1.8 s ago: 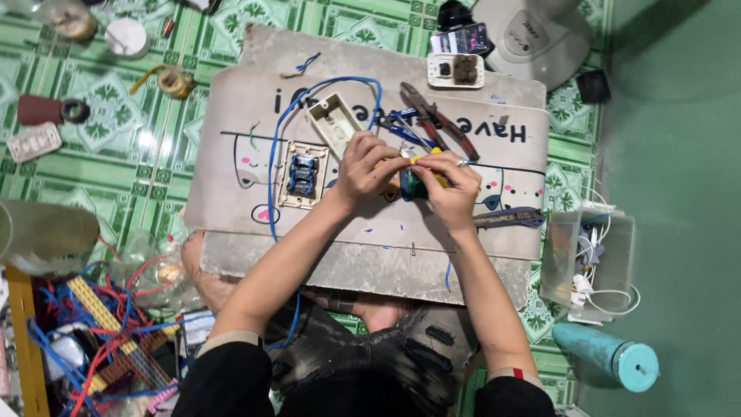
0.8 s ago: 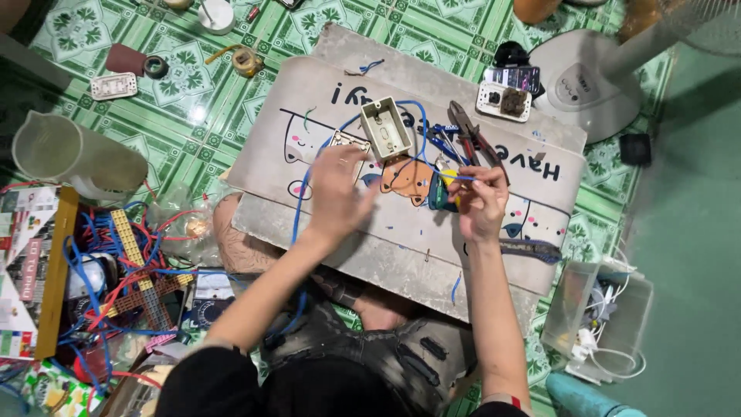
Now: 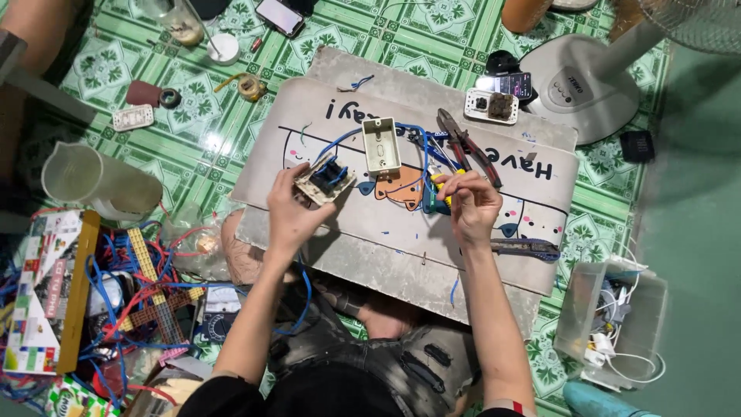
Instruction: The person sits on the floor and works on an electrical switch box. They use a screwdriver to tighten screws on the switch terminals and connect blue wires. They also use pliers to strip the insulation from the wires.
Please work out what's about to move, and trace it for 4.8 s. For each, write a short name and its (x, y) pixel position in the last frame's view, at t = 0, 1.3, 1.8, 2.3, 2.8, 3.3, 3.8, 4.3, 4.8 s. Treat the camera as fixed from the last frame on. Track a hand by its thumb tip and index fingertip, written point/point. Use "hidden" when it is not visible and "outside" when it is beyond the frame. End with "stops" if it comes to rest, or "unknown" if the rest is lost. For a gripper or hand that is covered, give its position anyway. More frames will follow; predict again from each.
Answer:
cream switch plate with black terminals and blue jumpers: (325, 180) (401, 151) (392, 145) (399, 145) (398, 146) (402, 142) (403, 140) (404, 139) (409, 144)
short blue wire piece: (447, 189) (433, 190) (422, 183) (423, 185) (427, 184) (429, 179) (431, 176) stops
left hand: (328, 207)/(309, 164) (364, 118)/(428, 129) (364, 116)/(414, 117) (370, 114)/(425, 118) (370, 115)/(424, 120) (373, 106)/(428, 124) (374, 109)/(428, 130) (371, 109)/(425, 129) (375, 118)/(421, 118)
right hand: (463, 188)/(458, 187) (443, 190)/(446, 180) (422, 193)/(419, 187) (425, 188)/(417, 185) (436, 186)/(427, 182) (435, 180)/(429, 177) stops

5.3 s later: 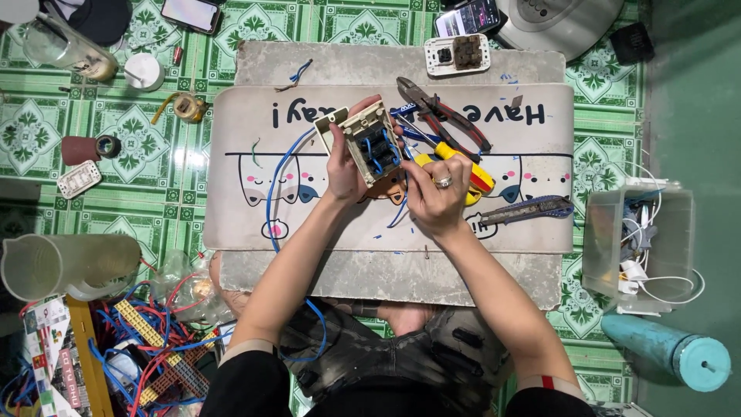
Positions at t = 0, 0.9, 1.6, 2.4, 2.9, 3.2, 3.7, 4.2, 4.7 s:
cream switch plate with black terminals and blue jumpers: (375, 145) (353, 136) (345, 131) (293, 278) (392, 156) (421, 135) (398, 129) stops
small green-handled screwdriver: hidden hidden hidden hidden (489, 132) (490, 167) (458, 177) (444, 185) (444, 182)
left hand: (328, 124)/(377, 97) (310, 113)/(362, 89) (297, 106)/(354, 91) (259, 264)/(286, 264) (397, 171)/(405, 141) (429, 143)/(428, 115) (399, 159)/(391, 111) (392, 146)/(402, 108) (394, 152)/(394, 111)
right hand: (412, 168)/(405, 164) (421, 172)/(415, 154) (458, 182)/(460, 190) (480, 147)/(478, 141) (500, 137)/(505, 141) (490, 182)/(498, 166) (455, 178)/(451, 155) (435, 184)/(430, 170) (438, 180)/(433, 166)

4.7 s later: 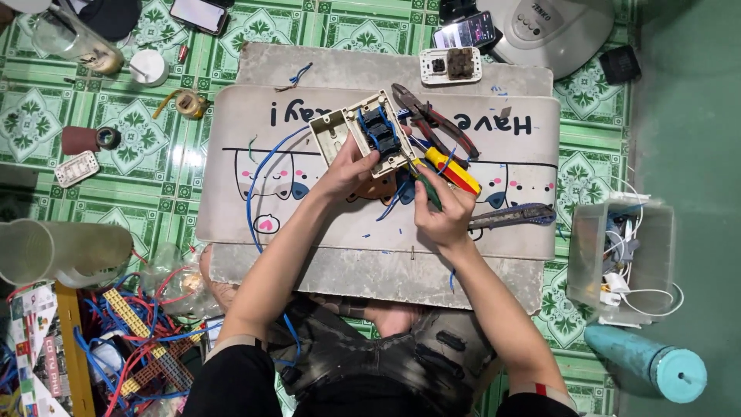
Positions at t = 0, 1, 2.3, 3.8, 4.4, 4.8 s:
left hand: (377, 153)/(380, 114) (379, 167)/(369, 129) (378, 165)/(364, 129) (365, 162)/(358, 129) (374, 162)/(366, 128) (365, 162)/(357, 129)
right hand: (418, 181)/(413, 167) (411, 180)/(404, 173) (432, 174)/(429, 148) (415, 181)/(437, 156) (421, 179)/(443, 153) (417, 180)/(442, 148)

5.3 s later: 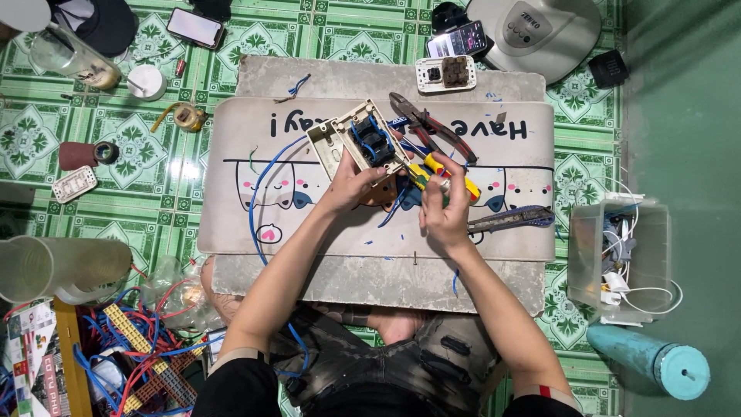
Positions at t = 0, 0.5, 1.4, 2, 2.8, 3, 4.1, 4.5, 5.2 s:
cream switch plate with black terminals and blue jumpers: (369, 139) (370, 139) (375, 141) (375, 141) (375, 141) (378, 143) (375, 140) (376, 140) (398, 171)
small green-handled screwdriver: (417, 177) (417, 178) (416, 179) (416, 179) (417, 178) (417, 178) (416, 194) (408, 212) (403, 237)
left hand: (389, 172)/(376, 130) (388, 172)/(377, 126) (391, 174)/(381, 130) (392, 176)/(380, 129) (386, 176)/(376, 134) (393, 178)/(380, 131) (360, 145)/(381, 126) (357, 146)/(385, 129) (394, 199)/(406, 143)
right hand: (431, 182)/(432, 158) (435, 180)/(432, 156) (411, 187)/(407, 179) (418, 181)/(409, 176) (416, 179)/(409, 173) (427, 181)/(409, 181) (414, 195)/(411, 196) (396, 211)/(405, 208) (425, 185)/(427, 194)

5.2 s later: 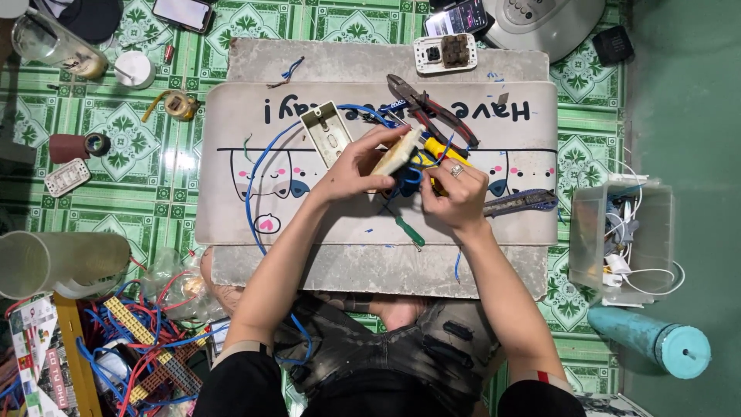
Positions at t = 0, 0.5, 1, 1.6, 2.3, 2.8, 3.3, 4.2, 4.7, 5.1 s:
cream switch plate with black terminals and blue jumpers: (397, 158) (389, 145) (389, 144) (396, 149) (358, 136) (353, 143) (338, 136) (373, 162) (355, 158) (345, 153)
short blue wire piece: (441, 156) (440, 154) (441, 152) (429, 151) (423, 157) (412, 159) (442, 129) (453, 157) (462, 150) (444, 161)
left hand: (394, 186)/(405, 127) (372, 154)/(398, 156) (382, 166)/(400, 145) (392, 156)/(402, 142) (330, 116)/(379, 121) (338, 175)/(344, 94) (298, 130)/(338, 74) (348, 140)/(389, 123) (331, 134)/(383, 114) (312, 129)/(360, 105)
right hand: (425, 171)/(427, 180) (409, 176)/(412, 174) (407, 175)/(408, 173) (413, 175)/(413, 175) (408, 180)/(409, 180) (393, 194)/(394, 194) (429, 162)/(426, 157) (448, 150)/(440, 145) (451, 150)/(449, 145) (432, 159)/(427, 157)

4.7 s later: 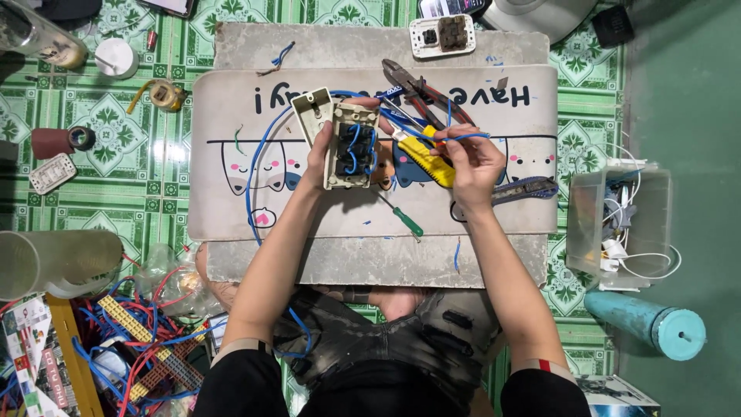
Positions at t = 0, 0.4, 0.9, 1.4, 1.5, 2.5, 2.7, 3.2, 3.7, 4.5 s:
cream switch plate with black terminals and blue jumpers: (352, 147) (341, 142) (342, 144) (363, 187) (364, 202) (336, 108) (334, 104) (342, 99) (370, 123) (372, 125)
short blue wire piece: (462, 137) (444, 149) (463, 136) (473, 142) (466, 153) (651, 136) (603, 116) (496, 143) (435, 172) (425, 168)
long blue wire: (258, 149) (258, 149) (258, 149) (230, 182) (223, 180) (233, 187) (239, 181) (270, 190) stops
cream plastic back box: (315, 117) (315, 117) (315, 117) (309, 136) (283, 113) stops
left hand: (326, 123)/(380, 100) (306, 118)/(355, 91) (308, 122)/(354, 91) (394, 176)/(414, 163) (397, 181)/(409, 186) (296, 94)/(327, 60) (298, 96)/(312, 57) (339, 112)/(346, 74) (361, 133)/(381, 104) (387, 149)/(362, 78)
right hand: (450, 137)/(448, 131) (431, 147)/(426, 145) (452, 134)/(444, 131) (464, 142)/(465, 137) (455, 153)/(454, 151) (627, 143)/(625, 146) (577, 132)/(565, 127) (429, 151)/(430, 142) (408, 151)/(406, 153) (404, 153)/(406, 148)

